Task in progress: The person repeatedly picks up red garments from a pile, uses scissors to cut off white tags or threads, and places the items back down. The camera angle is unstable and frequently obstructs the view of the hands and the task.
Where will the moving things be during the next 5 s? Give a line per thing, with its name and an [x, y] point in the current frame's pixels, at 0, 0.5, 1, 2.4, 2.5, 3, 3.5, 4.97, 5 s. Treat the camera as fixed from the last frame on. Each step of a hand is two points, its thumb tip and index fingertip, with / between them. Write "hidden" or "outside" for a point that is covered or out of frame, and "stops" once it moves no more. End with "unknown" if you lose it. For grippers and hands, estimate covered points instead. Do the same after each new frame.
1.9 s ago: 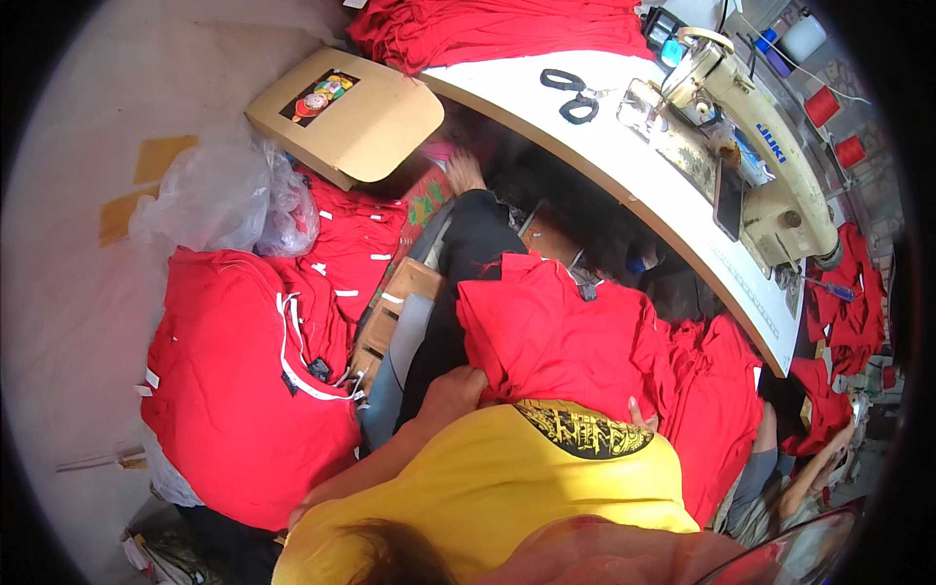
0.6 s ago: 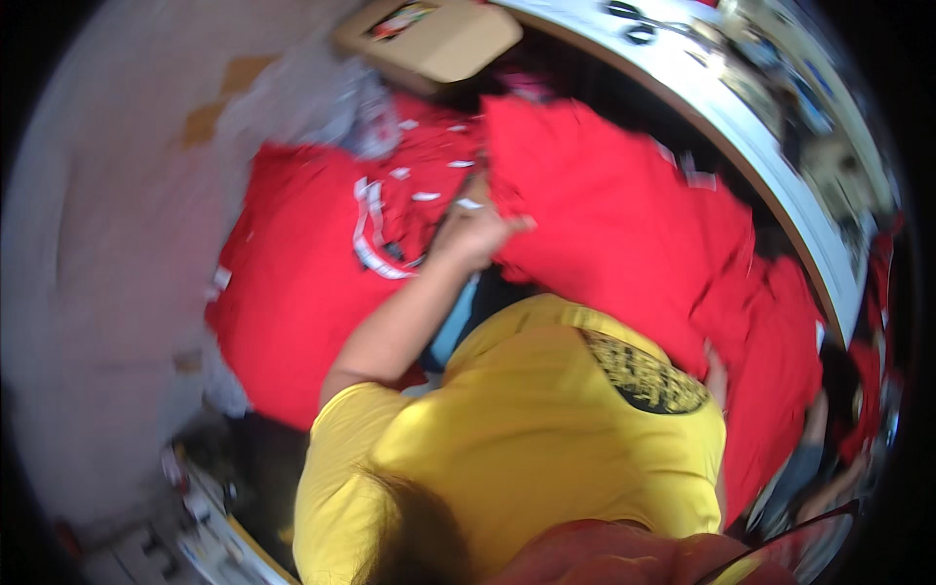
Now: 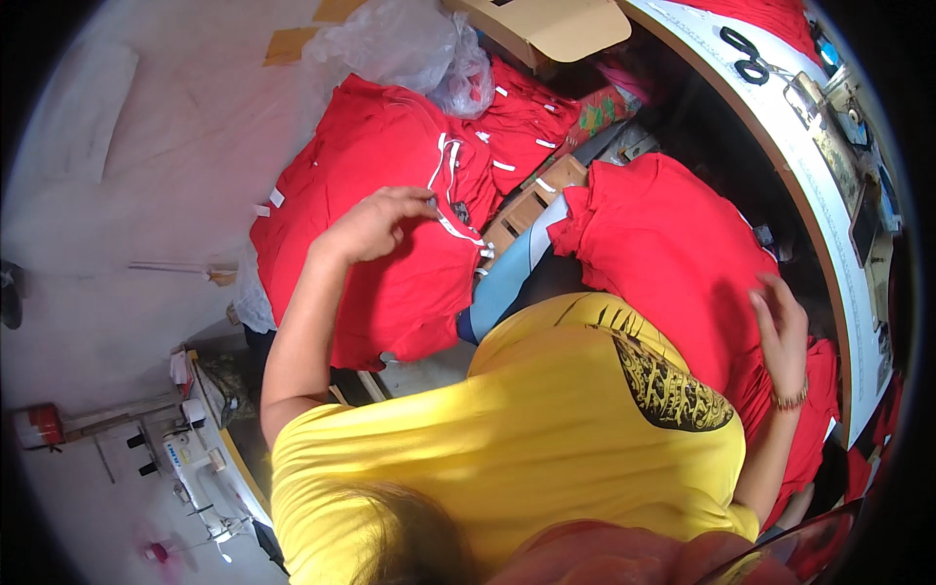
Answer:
red shirt with white neck tape: [366, 219] [376, 213] [410, 281] [689, 244] [687, 253] [682, 256] [695, 266] [686, 240] [686, 240]
left hand: [403, 226]/[429, 213] [431, 227]/[437, 224] [478, 220]/[470, 204] [683, 276]/[690, 264] [698, 268]/[702, 252] [696, 270]/[704, 266] [695, 290]/[701, 288] [682, 275]/[696, 255] [683, 275]/[697, 255]
right hand: [758, 297]/[763, 279] [644, 258]/[641, 239] [469, 274]/[463, 238] [706, 281]/[700, 277] [706, 279]/[698, 277] [697, 282]/[693, 279] [723, 281]/[718, 289] [706, 287]/[698, 274] [706, 286]/[697, 274]

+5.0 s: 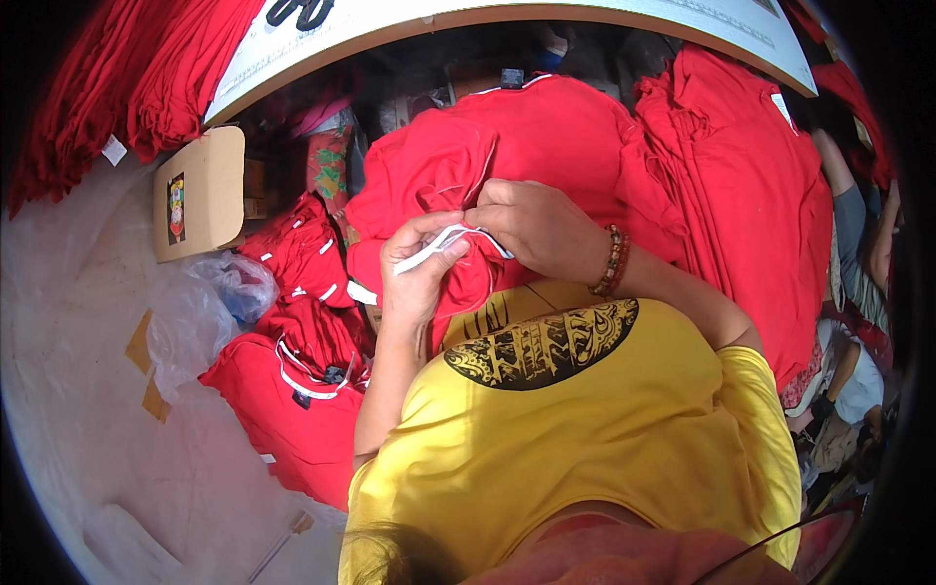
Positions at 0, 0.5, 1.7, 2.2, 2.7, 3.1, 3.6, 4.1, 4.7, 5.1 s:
black-handled scissors: [301, 10] [301, 10] [301, 10] [301, 10] [301, 10] [301, 10] [301, 10] [301, 10] outside [321, 1]
red shirt with white neck tape: [439, 212] [446, 215] [456, 230] [486, 220] [494, 236] [502, 225] [496, 218] [487, 215] [457, 211] [451, 214]
left hand: [466, 246]/[455, 216] [467, 242]/[454, 210] [428, 214]/[409, 203] [467, 176]/[456, 163] [487, 191]/[483, 174] [482, 181]/[481, 159] [482, 165]/[485, 160] [489, 154]/[494, 150] [300, 19]/[292, 14] [311, 28]/outside
right hand: [491, 227]/[477, 224] [491, 228]/[479, 225] [497, 222]/[488, 195] [548, 195]/[534, 143] [478, 202]/[454, 160] [503, 183]/[496, 173] [511, 177]/[500, 174] [503, 171]/[495, 174] [523, 152]/[509, 151] [525, 159]/[512, 160]

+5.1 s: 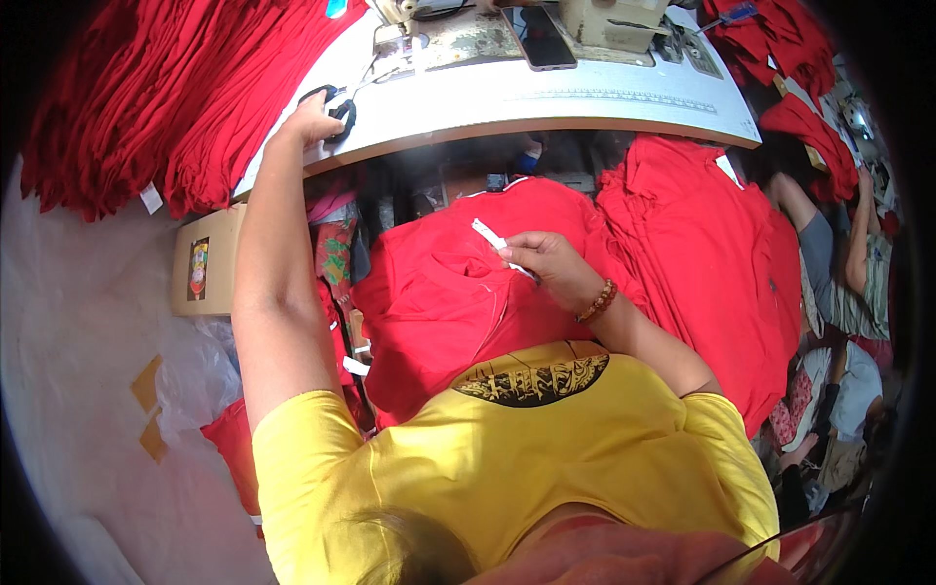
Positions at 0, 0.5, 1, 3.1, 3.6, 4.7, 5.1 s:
black-handled scissors: [342, 102] [353, 196] [444, 310] hidden [364, 93] stops
red shirt with white neck tape: [446, 300] [470, 285] [456, 297] [397, 194] [460, 278] [519, 192] [519, 192]
red shirt with white neck tape: [234, 446] [234, 446] [234, 446] [234, 446] [234, 446] [272, 471] [304, 412]
left hand: [333, 128]/[322, 95] [336, 233]/[343, 220] [422, 361]/[422, 318] [159, 323]/[139, 295] [449, 326]/[431, 270] [283, 431]/[283, 428] [322, 301]/[299, 284]

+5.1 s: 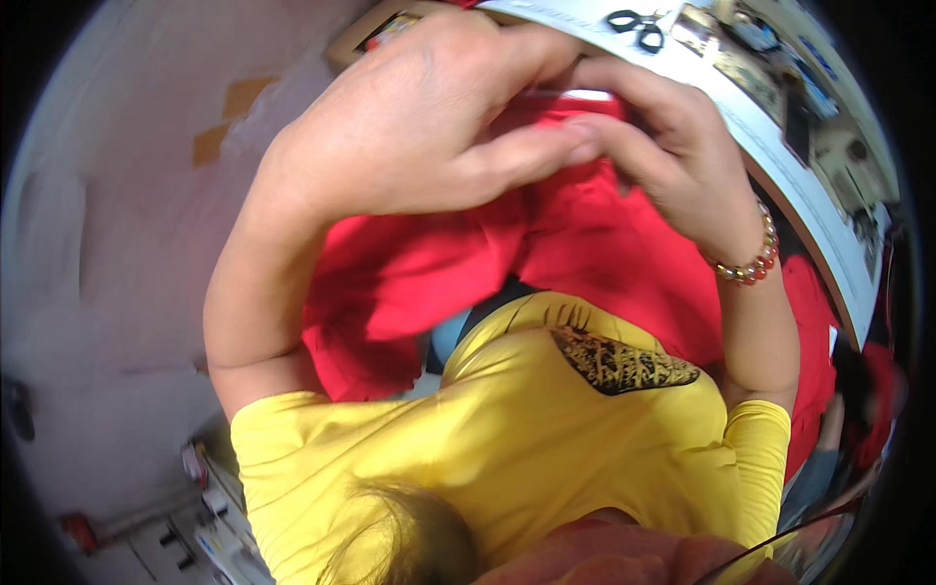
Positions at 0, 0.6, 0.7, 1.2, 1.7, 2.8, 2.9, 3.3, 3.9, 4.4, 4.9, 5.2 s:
red shirt with white neck tape: [417, 263] [621, 231] [631, 227] [628, 262] [639, 253] [639, 259] [640, 259] [642, 248] [643, 228] [649, 221] [652, 225] [649, 234]
left hand: [550, 162]/[534, 124] [574, 188]/[592, 181] [574, 190]/[599, 185] [610, 261]/[605, 236] [611, 224]/[615, 213] [624, 249]/[628, 239] [618, 249]/[623, 239] [607, 261]/[616, 249] [618, 241]/[624, 211] [613, 247]/[619, 221] [612, 240]/[617, 221] [617, 237]/[619, 221]
right hand: [581, 137]/[566, 100] [642, 241]/[650, 224] [634, 232]/[639, 220] [657, 255]/[659, 246] [637, 254]/[641, 246] [637, 251]/[653, 233] [643, 255]/[653, 241] [678, 265]/[684, 266] [643, 238]/[636, 216] [639, 247]/[640, 221] [636, 244]/[647, 211] [639, 242]/[651, 212]

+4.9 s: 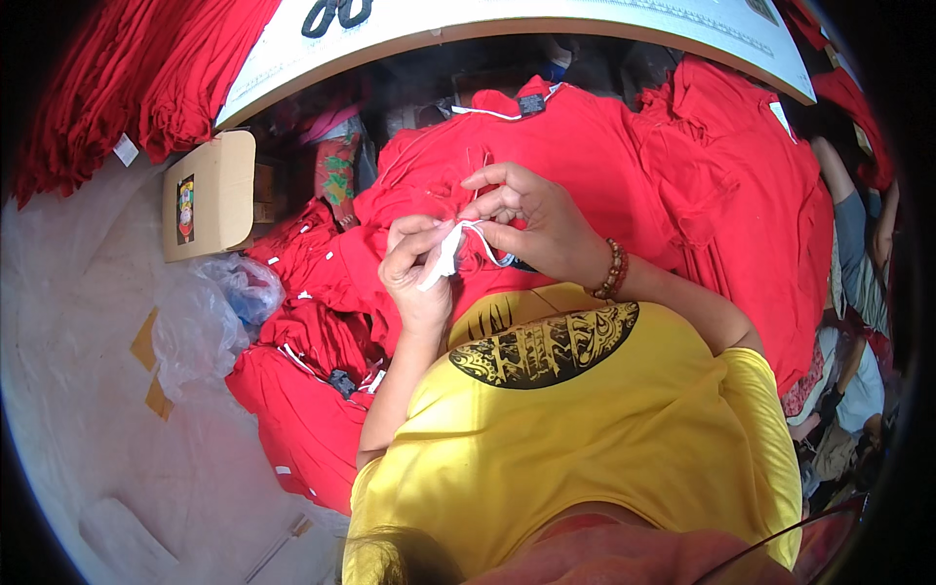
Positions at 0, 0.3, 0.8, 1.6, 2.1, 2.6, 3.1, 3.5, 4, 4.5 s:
red shirt with white neck tape: [446, 241] [453, 252] [442, 257] [484, 252] [489, 252] [501, 244] [511, 233] stops
left hand: [462, 240]/[447, 226] [463, 235]/[450, 222] [415, 235]/[397, 230] [507, 197]/[501, 182] [514, 199]/[504, 186] [511, 190]/[500, 179] [500, 205]/[482, 190] [515, 202]/[509, 191] [510, 190]/[503, 181] [498, 174]/[485, 170]
right hand: [482, 231]/[467, 189] [481, 228]/[469, 188] [487, 231]/[480, 210] [510, 222]/[486, 150] [503, 217]/[490, 182] [521, 200]/[517, 179] [547, 168]/[543, 164] [537, 194]/[535, 191] [534, 202]/[531, 196] [527, 202]/[524, 197]

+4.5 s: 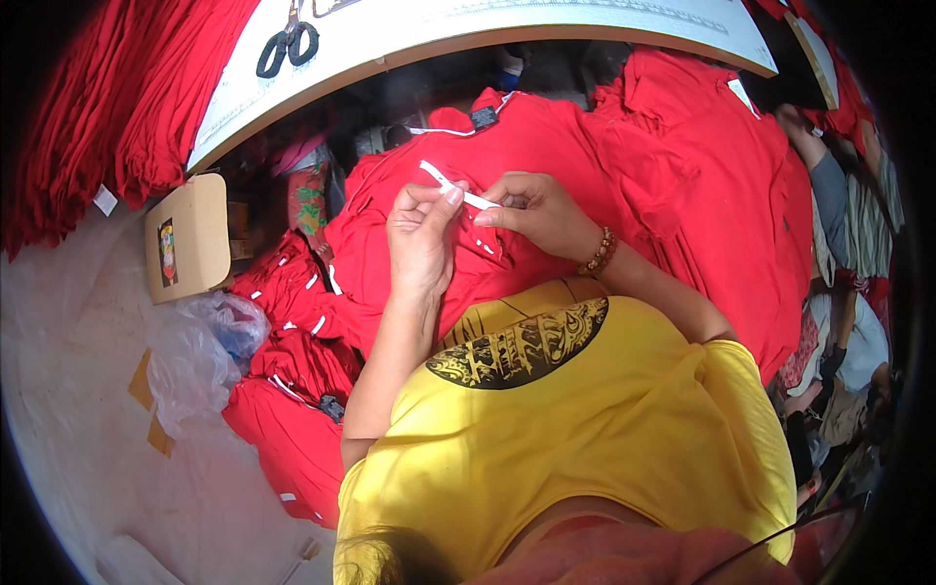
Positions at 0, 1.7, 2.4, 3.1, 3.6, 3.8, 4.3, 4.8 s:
black-handled scissors: [290, 38] [296, 54] [423, 259] [327, 180] [281, 39] stops
red shirt with white neck tape: [468, 249] [440, 244] [442, 242] [435, 253] [450, 255] [444, 258] [259, 171] [311, 241]
left hand: [451, 194]/[438, 192] [289, 74]/[274, 82] [406, 311]/[403, 275] [346, 219]/[347, 212] [448, 156]/[412, 128] [410, 252]/[398, 218] [90, 273]/[73, 240] [137, 355]/[86, 326]
right hand: [483, 218]/[479, 213] [495, 172]/[486, 177] [482, 192]/[472, 192] [487, 204]/[480, 184] [519, 207]/[514, 195] [473, 227]/[462, 194] unknown

